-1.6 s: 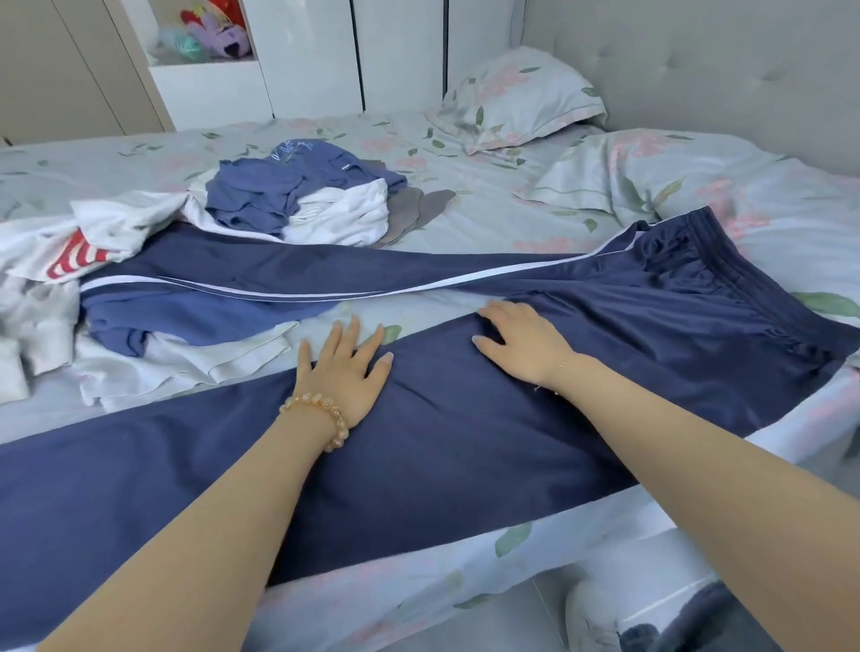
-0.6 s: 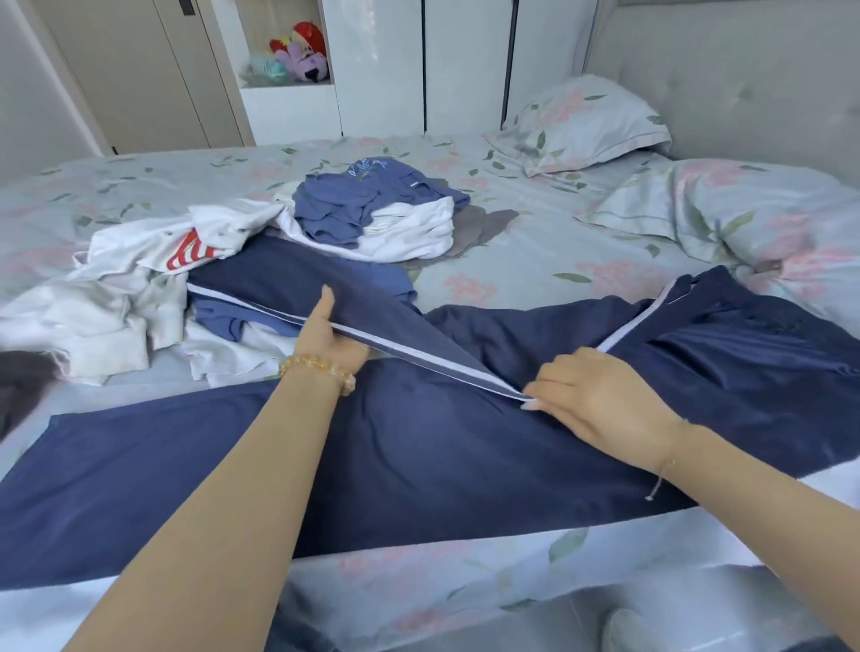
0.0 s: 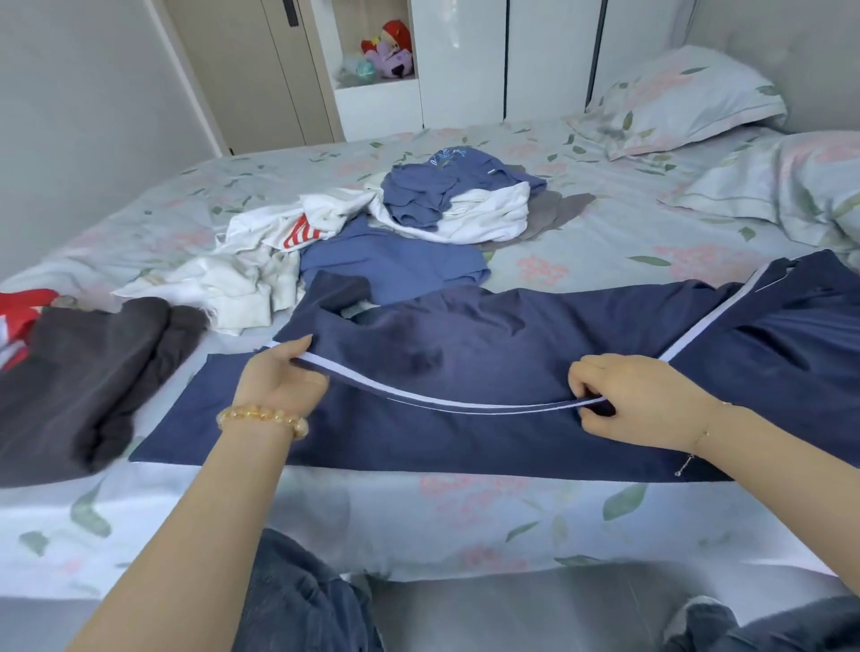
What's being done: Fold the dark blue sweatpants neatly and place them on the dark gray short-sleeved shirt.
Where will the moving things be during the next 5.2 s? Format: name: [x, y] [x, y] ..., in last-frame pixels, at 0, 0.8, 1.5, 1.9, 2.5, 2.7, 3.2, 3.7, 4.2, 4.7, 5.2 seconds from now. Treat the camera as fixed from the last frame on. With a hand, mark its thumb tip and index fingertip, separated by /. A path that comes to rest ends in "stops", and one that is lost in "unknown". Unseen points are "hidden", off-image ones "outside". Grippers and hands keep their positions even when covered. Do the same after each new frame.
dark blue sweatpants with white stripes: [511, 363] [486, 385] [560, 372] [695, 412] [778, 398] [735, 317] [757, 393] [795, 381] [737, 399] [700, 337] [676, 341]
left hand: [325, 335]/[303, 336] [196, 425]/[134, 420] [549, 401]/[536, 362] [756, 332]/[717, 333] outside outside outside outside outside outside outside
right hand: [584, 407]/[591, 401] [527, 456]/[494, 452] [677, 378]/[666, 338] outside outside outside outside outside outside outside outside

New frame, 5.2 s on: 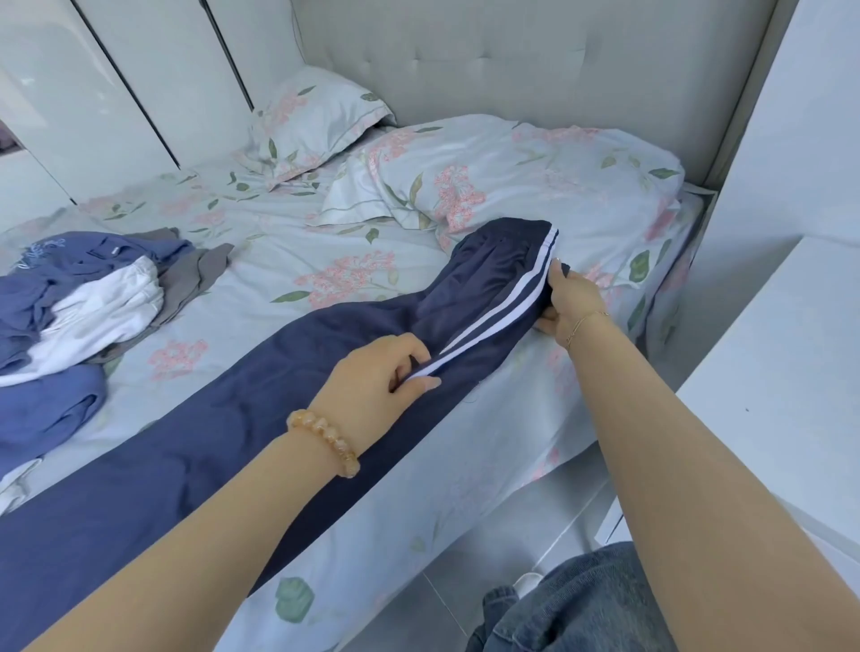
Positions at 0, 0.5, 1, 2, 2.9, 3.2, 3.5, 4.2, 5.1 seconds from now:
dark blue sweatpants with white stripes: [262, 410] [270, 430] [333, 410] [342, 408] [115, 546] [115, 546] [83, 567] [70, 582] [279, 474]
left hand: [438, 374]/[425, 368] [453, 421]/[449, 363] [319, 305]/[308, 327] [316, 318]/[289, 297] outside outside outside outside outside
right hand: [551, 262]/[536, 273] [503, 261]/[512, 273] [536, 238]/[519, 266] [564, 243]/[539, 270] [106, 637]/[156, 512] outside outside [110, 541]/[102, 538] [316, 358]/[296, 361]

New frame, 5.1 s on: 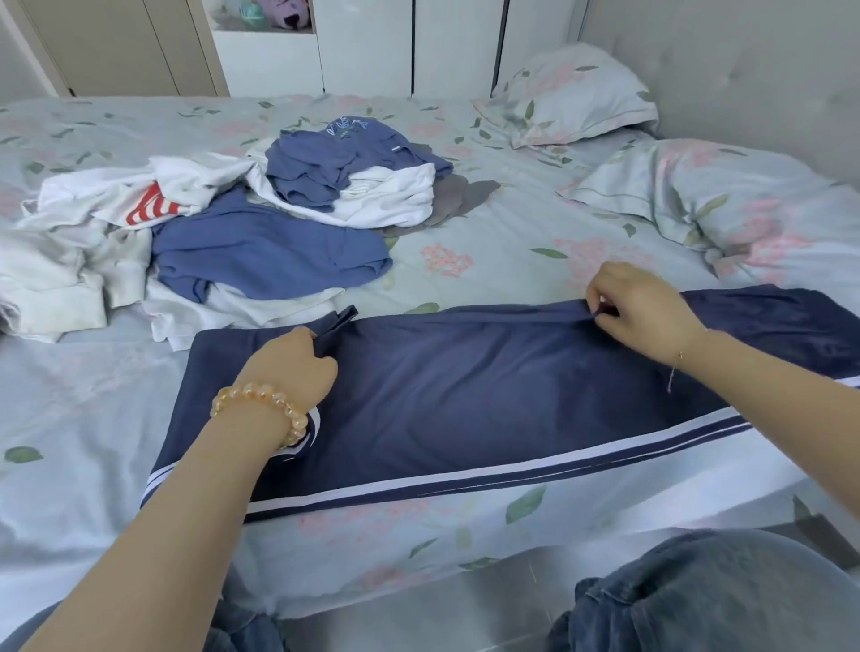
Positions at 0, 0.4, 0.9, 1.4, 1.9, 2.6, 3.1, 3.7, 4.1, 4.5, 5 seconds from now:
dark blue sweatpants with white stripes: [504, 397] [535, 391] [567, 381] [598, 375] [611, 364] [618, 368] [566, 369] [543, 375] [534, 370] [541, 370] [469, 405]
left hand: [319, 357]/[315, 360] [510, 272]/[513, 280] [503, 332]/[503, 315] [547, 367]/[548, 330] [612, 403]/[606, 357] [618, 436]/[592, 381] [476, 304]/[504, 325] [524, 340]/[471, 330] [510, 322]/[517, 326] [481, 353]/[424, 333] [409, 377]/[406, 381]
right hand: [608, 318]/[597, 313] [600, 323]/[589, 344] [618, 321]/[643, 341] [766, 276]/[762, 285] [798, 328]/[809, 306] [838, 337]/[838, 338] [664, 296]/[697, 290] [617, 399]/[610, 357] [603, 388]/[589, 374] [578, 452]/[555, 409] [541, 322]/[537, 288]

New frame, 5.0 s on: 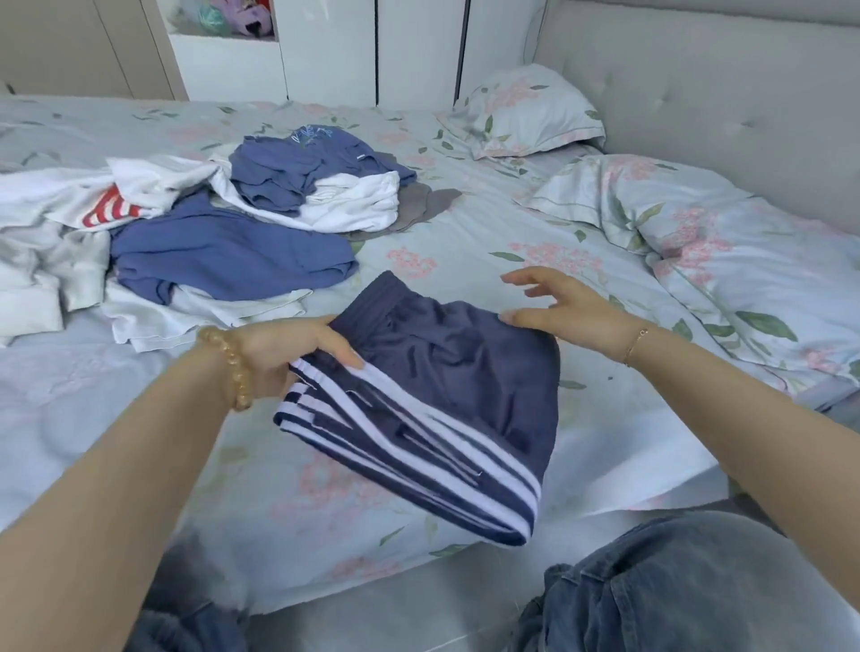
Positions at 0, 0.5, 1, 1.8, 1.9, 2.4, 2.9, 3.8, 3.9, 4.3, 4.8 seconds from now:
dark blue sweatpants with white stripes: [437, 397] [375, 417] [376, 404] [345, 394] [345, 388] [334, 386] [327, 388] outside outside outside outside
left hand: [378, 368]/[376, 373] [283, 334]/[263, 299] [331, 386]/[229, 374] [254, 438]/[168, 411] [251, 461]/[162, 442] [165, 501]/[165, 500] [202, 375]/[191, 412] outside outside outside outside
right hand: [500, 317]/[497, 286] [368, 372]/[381, 364] [357, 330]/[376, 358] [337, 353]/[345, 344] [344, 349]/[347, 342] [350, 358]/[350, 354] [331, 327]/[337, 330] outside outside outside outside

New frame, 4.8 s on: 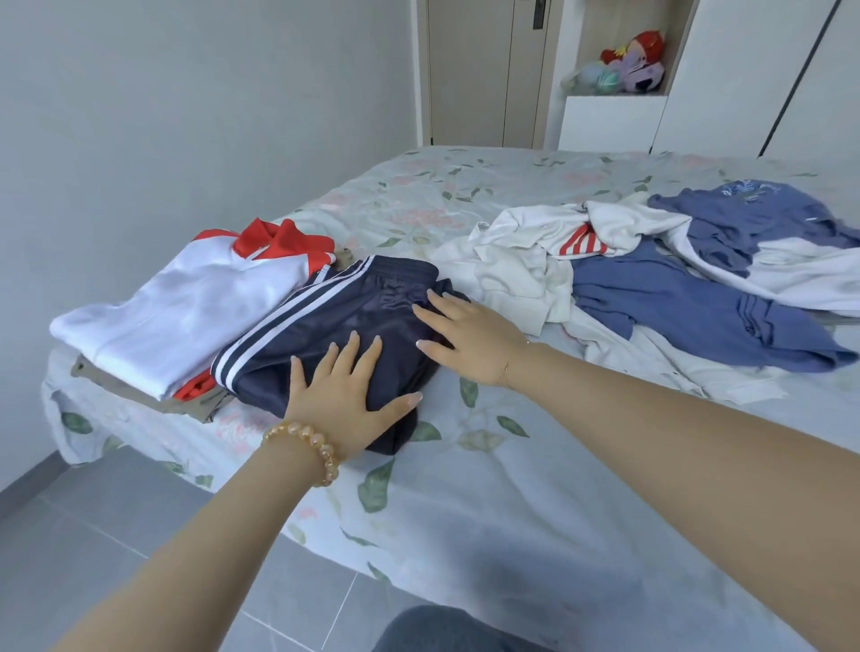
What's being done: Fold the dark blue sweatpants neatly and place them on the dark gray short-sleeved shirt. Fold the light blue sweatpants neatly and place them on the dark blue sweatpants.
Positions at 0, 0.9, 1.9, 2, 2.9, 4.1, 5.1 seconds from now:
light blue sweatpants: [692, 307] [692, 307] [735, 310] [765, 328] [803, 437] [846, 515] [809, 492]
left hand: [419, 394]/[380, 333] [792, 436]/[768, 386] outside outside [752, 397]/[746, 396] [678, 440]/[682, 443] [609, 359]/[609, 364]
right hand: [420, 340]/[416, 302] outside outside outside outside outside [785, 314]/[798, 328]

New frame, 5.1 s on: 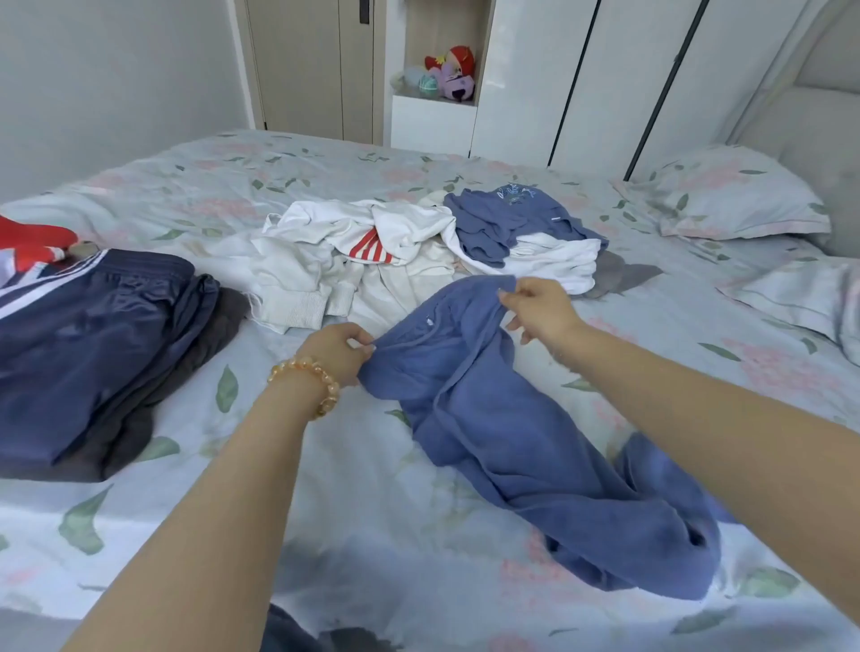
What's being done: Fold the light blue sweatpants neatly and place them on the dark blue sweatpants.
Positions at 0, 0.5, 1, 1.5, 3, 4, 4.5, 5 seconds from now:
light blue sweatpants: [524, 437] [450, 432] [394, 425] [466, 441] [499, 432] [528, 431] stops
left hand: [369, 345]/[370, 350] [223, 470]/[233, 466] [282, 374]/[266, 359] [441, 423]/[488, 404] [493, 332]/[475, 325] [528, 321]/[533, 346] [568, 397]/[569, 378] [574, 355]/[564, 343]
right hand: [498, 295]/[505, 306] [356, 266]/[348, 263] [307, 331]/[303, 313] [624, 424]/[577, 416] [705, 520]/[721, 528] outside/[850, 463] [756, 495]/[735, 487] [736, 447]/[778, 473]

